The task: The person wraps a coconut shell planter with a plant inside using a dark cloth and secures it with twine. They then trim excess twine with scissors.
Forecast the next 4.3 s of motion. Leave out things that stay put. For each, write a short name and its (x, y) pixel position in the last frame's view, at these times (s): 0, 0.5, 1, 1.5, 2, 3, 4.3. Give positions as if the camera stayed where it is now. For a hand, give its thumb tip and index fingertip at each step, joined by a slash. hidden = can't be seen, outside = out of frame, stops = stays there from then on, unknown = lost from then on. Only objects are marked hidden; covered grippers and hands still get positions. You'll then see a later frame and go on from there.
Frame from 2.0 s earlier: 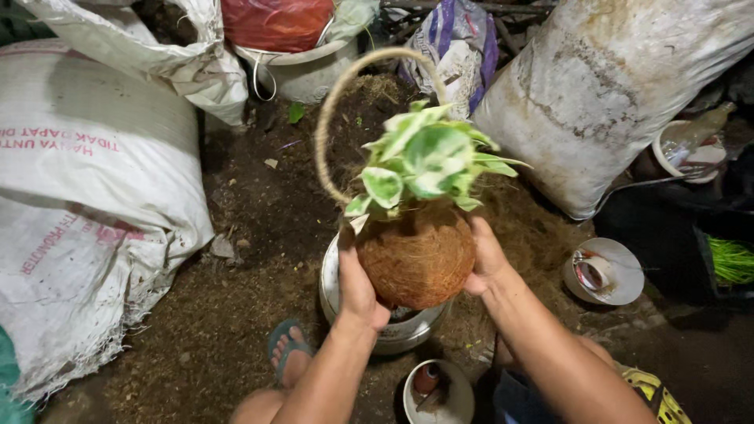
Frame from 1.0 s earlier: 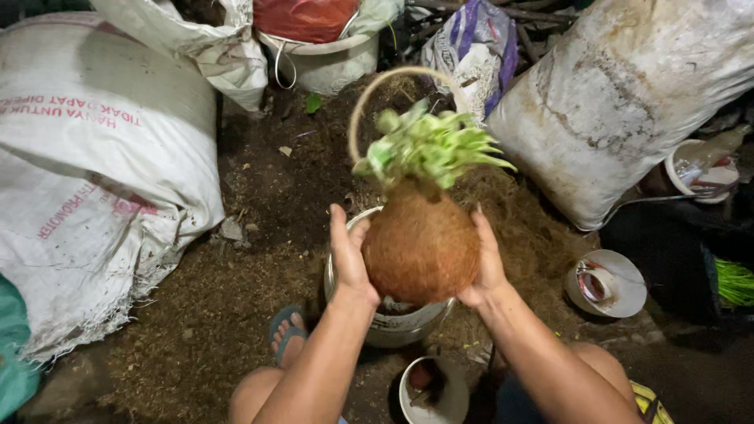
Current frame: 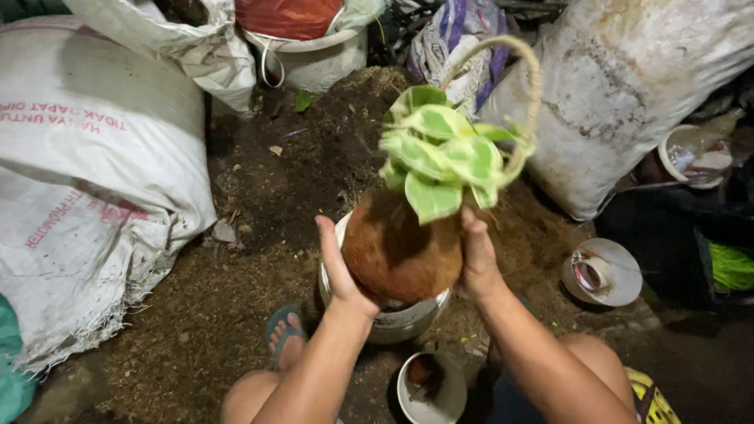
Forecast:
coconut fiber planter with leafy plant and twine loop: (406, 230) (414, 222) (414, 225) (433, 211) (440, 204) (421, 221) (419, 231)
left hand: (320, 216)/(378, 198) (353, 220)/(359, 201) (367, 241)/(354, 210) (445, 264)/(386, 202) (439, 275)/(370, 205) (360, 209)/(396, 195) (357, 204)/(399, 205)
right hand: (480, 215)/(442, 189) (455, 220)/(442, 203) (446, 241)/(458, 207) (496, 201)/(446, 193) (504, 211)/(460, 194) (513, 193)/(455, 179) (510, 193)/(443, 194)

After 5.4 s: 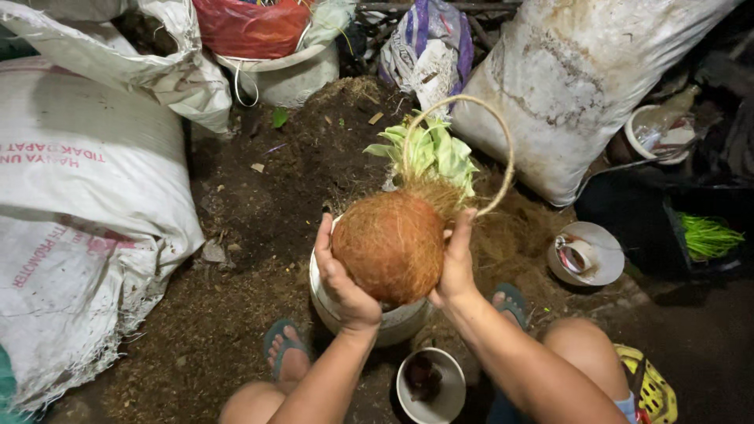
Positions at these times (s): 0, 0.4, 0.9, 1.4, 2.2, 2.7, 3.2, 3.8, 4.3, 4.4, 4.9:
coconut fiber planter with leafy plant and twine loop: (394, 233) (406, 228) (415, 215) (398, 230) (397, 242) (400, 233) (381, 249) (389, 263) (397, 267) (396, 266) (390, 262)
red-handled scissors: (642, 417) (642, 417) (642, 417) (642, 417) (642, 417) (642, 417) (642, 417) (642, 417) (660, 382) (663, 374) (681, 339)
left hand: (327, 261)/(327, 218) (352, 259)/(339, 228) (326, 245)/(374, 212) (324, 240)/(371, 215) (339, 232)/(382, 216) (347, 220)/(358, 209) (398, 250)/(382, 225) (402, 256)/(377, 217) (400, 261)/(414, 214) (397, 260)/(417, 218) (410, 242)/(410, 231)
right hand: (473, 217)/(406, 232) (476, 212)/(425, 204) (453, 223)/(441, 208) (411, 248)/(417, 210) (479, 205)/(440, 192) (444, 222)/(410, 223) (422, 254)/(413, 257) (622, 375)/(643, 387) (609, 400)/(632, 413) (608, 401)/(638, 413) (665, 323)/(699, 319)

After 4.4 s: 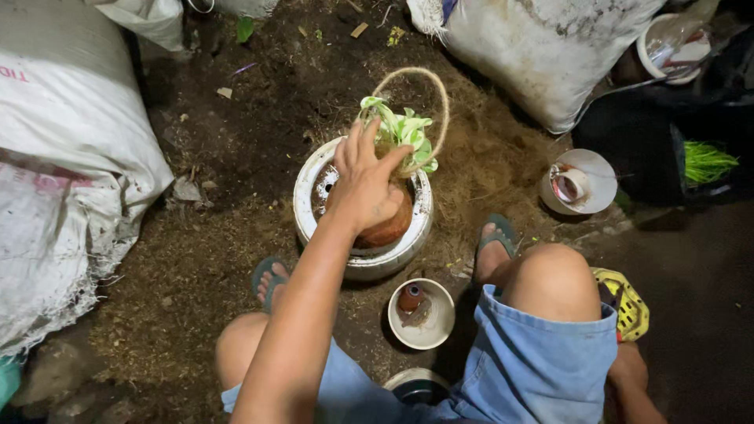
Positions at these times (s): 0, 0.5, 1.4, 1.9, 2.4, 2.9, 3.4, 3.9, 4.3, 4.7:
coconut fiber planter with leafy plant and twine loop: (386, 203) (380, 198) (384, 200) (389, 199) (391, 188) (396, 192) (402, 193) (396, 189) (388, 198) (382, 199)
red-handled scissors: (676, 311) (689, 277) (450, 210) (451, 210) (450, 205) (452, 209) (449, 211) (455, 218) (462, 217) (457, 225)
left hand: (388, 196)/(411, 147) (402, 175)/(403, 162) (389, 164)/(390, 158) (386, 184)/(375, 135) (409, 190)/(370, 154) (408, 196)/(371, 158) (422, 211)/(376, 162) (414, 209)/(367, 157) (395, 213)/(373, 149) (392, 193)/(375, 141)
right hand: (589, 328)/(614, 337) (668, 258)/(706, 254) (460, 232)/(483, 206) (452, 229)/(474, 204) (453, 224)/(481, 200) (456, 228)/(479, 212) (447, 236)/(478, 207) (456, 233)/(477, 225) (470, 237)/(472, 238) (456, 255)/(481, 233)

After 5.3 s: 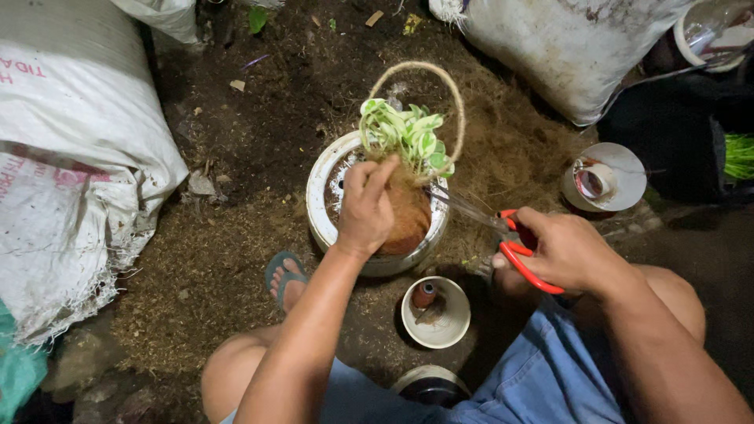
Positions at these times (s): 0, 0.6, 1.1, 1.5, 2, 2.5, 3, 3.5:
red-handled scissors: (497, 225) (492, 228) (498, 230) (495, 229) (484, 226) (470, 218) (481, 220) (494, 223)
left hand: (382, 187)/(399, 166) (403, 186)/(400, 166) (415, 211)/(408, 175) (409, 204)/(408, 189) (398, 197)/(407, 183) (398, 200)/(403, 184) (367, 180)/(349, 166) (436, 223)/(371, 160)
right hand: (495, 263)/(520, 235) (496, 261)/(510, 226) (498, 259)/(517, 230) (492, 257)/(519, 231) (484, 254)/(513, 221) (475, 247)/(498, 212) (478, 247)/(495, 215) (493, 252)/(515, 214)

